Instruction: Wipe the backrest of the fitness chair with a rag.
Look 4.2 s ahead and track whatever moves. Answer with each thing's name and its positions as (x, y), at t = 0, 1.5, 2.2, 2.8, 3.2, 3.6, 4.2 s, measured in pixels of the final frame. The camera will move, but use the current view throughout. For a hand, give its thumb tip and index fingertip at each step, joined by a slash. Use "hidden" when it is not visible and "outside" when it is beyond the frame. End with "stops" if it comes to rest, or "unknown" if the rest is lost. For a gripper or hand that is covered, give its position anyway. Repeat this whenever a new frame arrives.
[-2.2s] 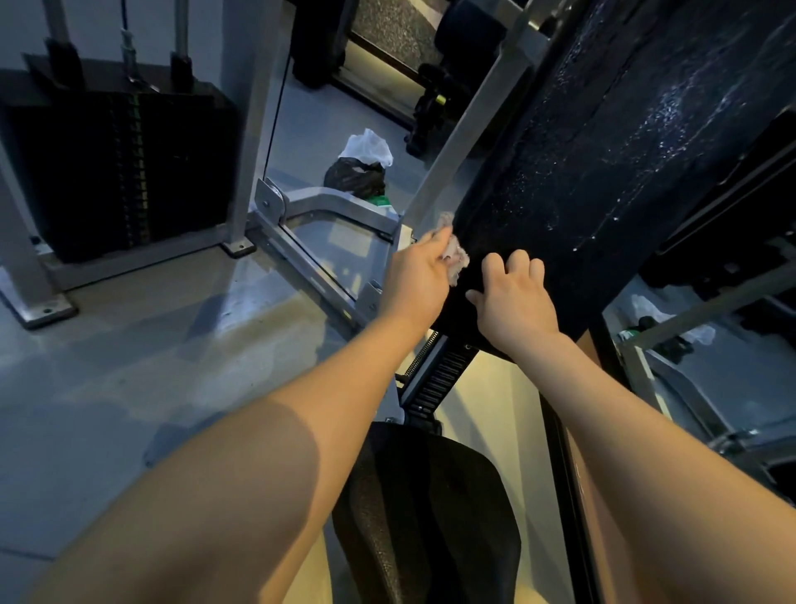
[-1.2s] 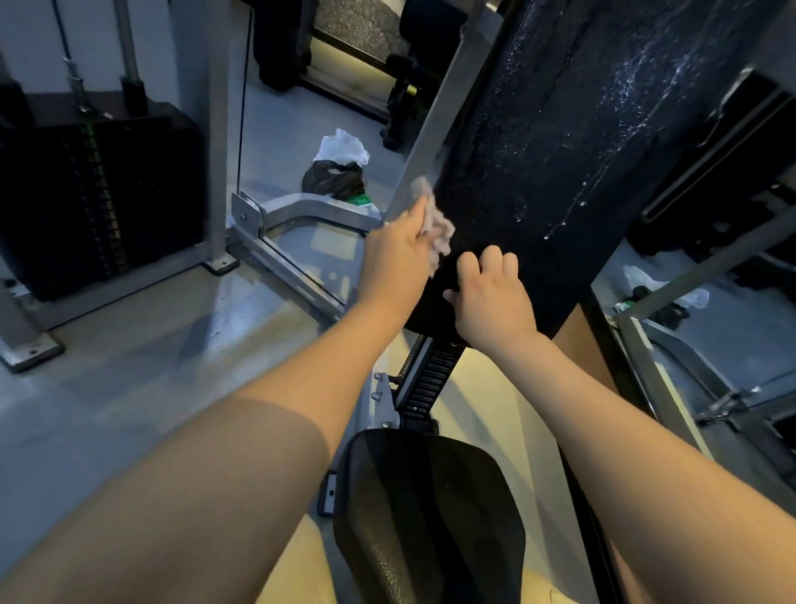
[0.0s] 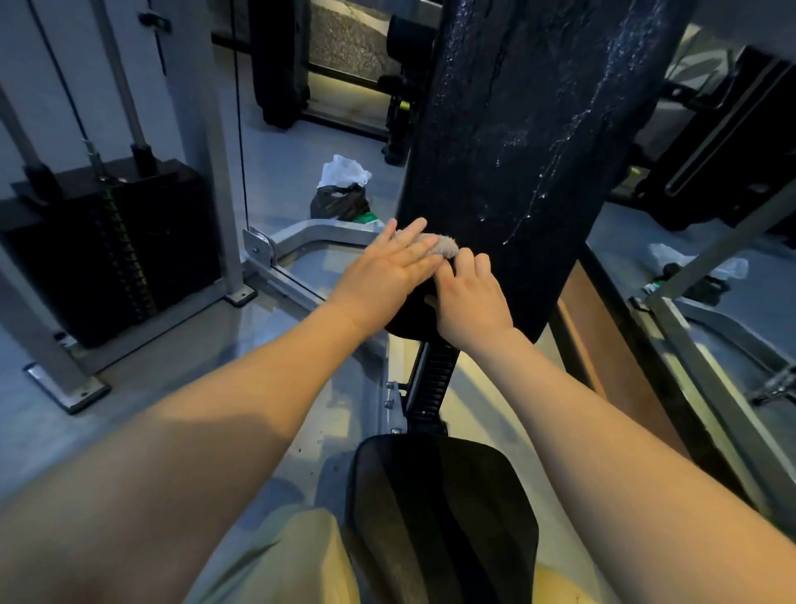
small pale gray rag: (439, 247) (484, 270) (468, 258) (472, 263) (481, 255) (483, 260) (534, 244)
left hand: (407, 274)/(425, 262) (445, 258)/(452, 260) (439, 257)/(430, 229) (419, 263)/(420, 198) (423, 265)/(421, 196) stops
right hand: (433, 293)/(445, 271) (524, 272)/(529, 270) (492, 246)/(509, 241) (496, 250)/(494, 226) (495, 242)/(492, 219) (496, 249)/(492, 221) (549, 232)/(559, 204)

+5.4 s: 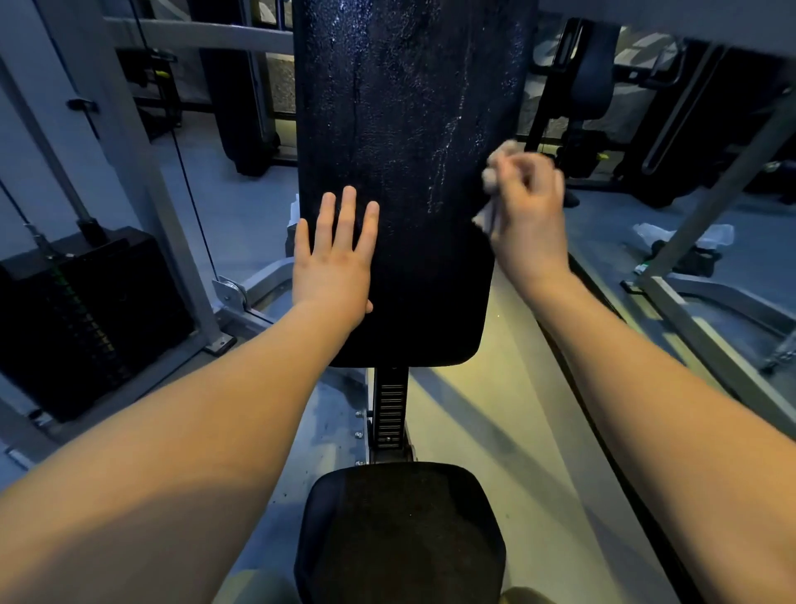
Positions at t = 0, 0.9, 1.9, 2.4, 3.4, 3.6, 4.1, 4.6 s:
small pale gray rag: (494, 184) (475, 176) (436, 155) (418, 170) (377, 199) (364, 192) (336, 229) (334, 218)
left hand: (367, 301)/(365, 196) (367, 302)/(364, 201) (369, 302)/(366, 202) (370, 300)/(365, 201) (337, 283)/(302, 173) (337, 282)/(299, 173) (333, 279)/(297, 177) (335, 280)/(274, 199)
right hand: (488, 200)/(485, 167) (485, 205)/(477, 155) (447, 190)/(435, 150) (424, 207)/(418, 170) (397, 221)/(375, 194) (384, 216)/(362, 192) (359, 250)/(333, 222) (361, 230)/(333, 207)

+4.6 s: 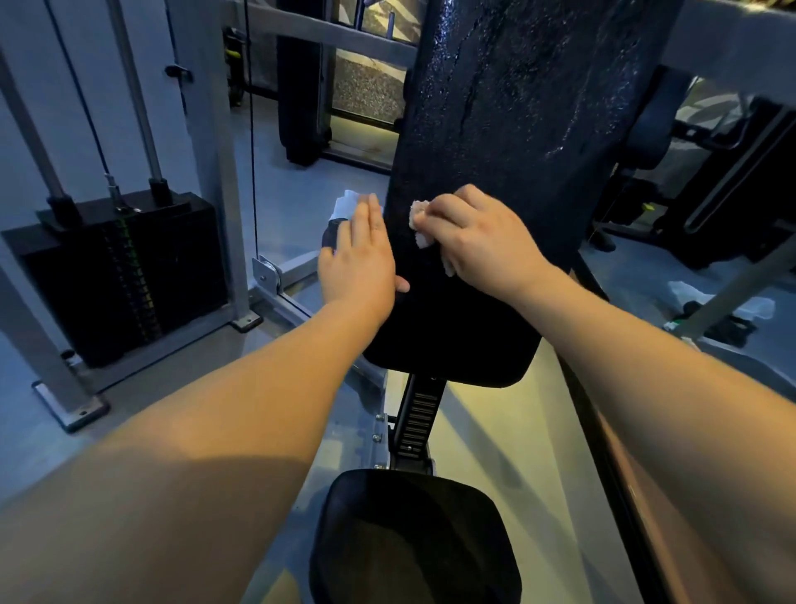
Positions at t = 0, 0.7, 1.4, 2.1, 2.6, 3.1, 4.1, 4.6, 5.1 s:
small pale gray rag: (420, 224) (405, 169) (433, 100) (400, 155) hidden hidden hidden (374, 160) (371, 284)
left hand: (402, 284)/(364, 195) (405, 281)/(374, 271) (405, 280)/(377, 276) (397, 274)/(381, 278) (397, 270)/(375, 283) (399, 268)/(369, 283) (401, 269)/(369, 291) (402, 270)/(370, 290) (339, 334)/(341, 331)
right hand: (444, 240)/(422, 214) (427, 194)/(408, 157) (443, 99)/(442, 69) (416, 147)/(398, 139) (377, 205)/(370, 196) (373, 229)/(368, 228) (381, 214)/(388, 208) (418, 187)/(376, 167) (410, 306)/(382, 290)

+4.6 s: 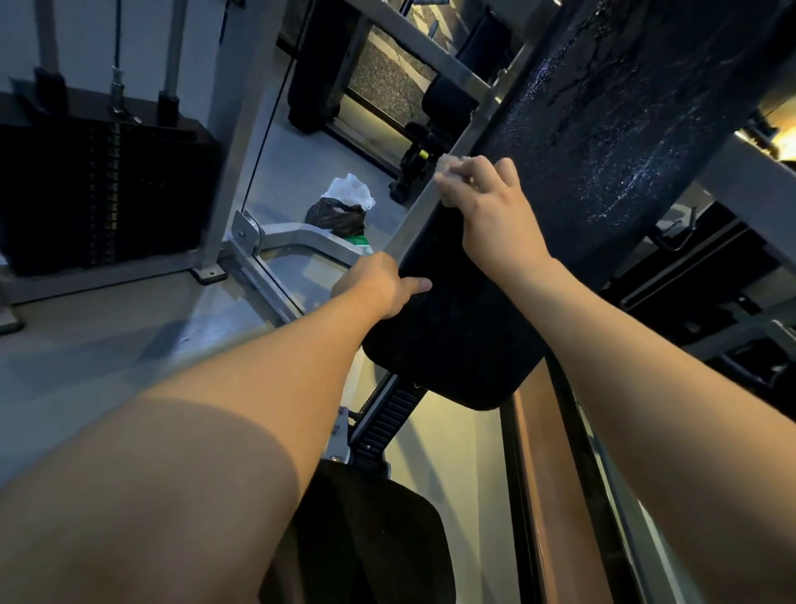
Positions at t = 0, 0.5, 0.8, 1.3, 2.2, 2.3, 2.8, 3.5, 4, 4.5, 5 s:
small pale gray rag: (448, 167) (401, 282) (393, 312) (394, 305) (397, 292) (468, 259) (547, 235) (584, 245) (565, 244) (628, 224) (623, 207)
left hand: (432, 277)/(390, 286) (351, 321)/(354, 319) (369, 339)/(364, 340) (353, 338)/(350, 346) (335, 288)/(339, 305) (365, 269)/(372, 279) (507, 269)/(537, 186) (498, 297)/(540, 185) (499, 282)/(542, 167) stops
right hand: (480, 207)/(446, 174) (432, 314)/(410, 291) (419, 338)/(397, 319) (409, 273)/(402, 266) (421, 320)/(403, 300) (478, 281)/(473, 257) (563, 241)/(570, 236) (585, 256)/(595, 243) (570, 249)/(577, 229) (622, 234)/(662, 199) (636, 227)/(638, 199)

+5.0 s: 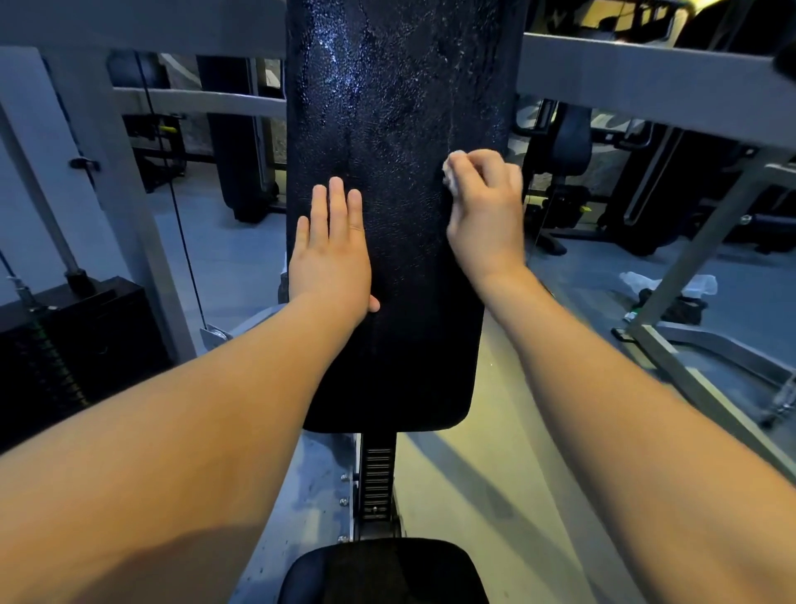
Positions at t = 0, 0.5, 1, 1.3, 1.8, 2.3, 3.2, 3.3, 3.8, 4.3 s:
small pale gray rag: (449, 176) (405, 194) (448, 176) (480, 125) (473, 160) (491, 189) (511, 157) (505, 198) (512, 201) (481, 132)
right hand: (471, 187)/(458, 160) (428, 210)/(407, 189) (452, 197)/(456, 150) (494, 141)/(485, 130) (486, 187)/(473, 166) (499, 206)/(496, 179) (518, 148)/(506, 144) (511, 198)/(495, 189) (508, 210)/(525, 190) (495, 154)/(484, 131)

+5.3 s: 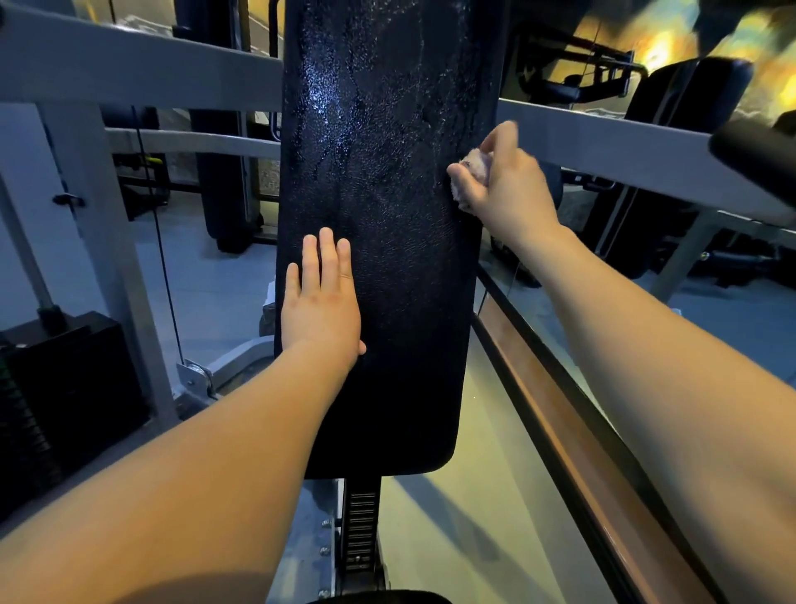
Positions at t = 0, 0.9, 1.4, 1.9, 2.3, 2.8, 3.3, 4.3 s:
small pale gray rag: (471, 174) (454, 157) (365, 202) (407, 146) (395, 139) (340, 168) (310, 256) (306, 128)
left hand: (363, 343)/(333, 236) (363, 343)/(334, 236) (363, 345)/(334, 236) (364, 343)/(333, 237) (362, 343)/(333, 238) (359, 342)/(330, 237) (314, 345)/(275, 246) (309, 337)/(278, 242)
right hand: (457, 162)/(491, 150) (457, 159)/(480, 156) (364, 213)/(379, 196) (405, 152)/(426, 145) (394, 142)/(417, 132) (340, 182)/(352, 165) (320, 268)/(320, 247) (312, 127)/(328, 120)

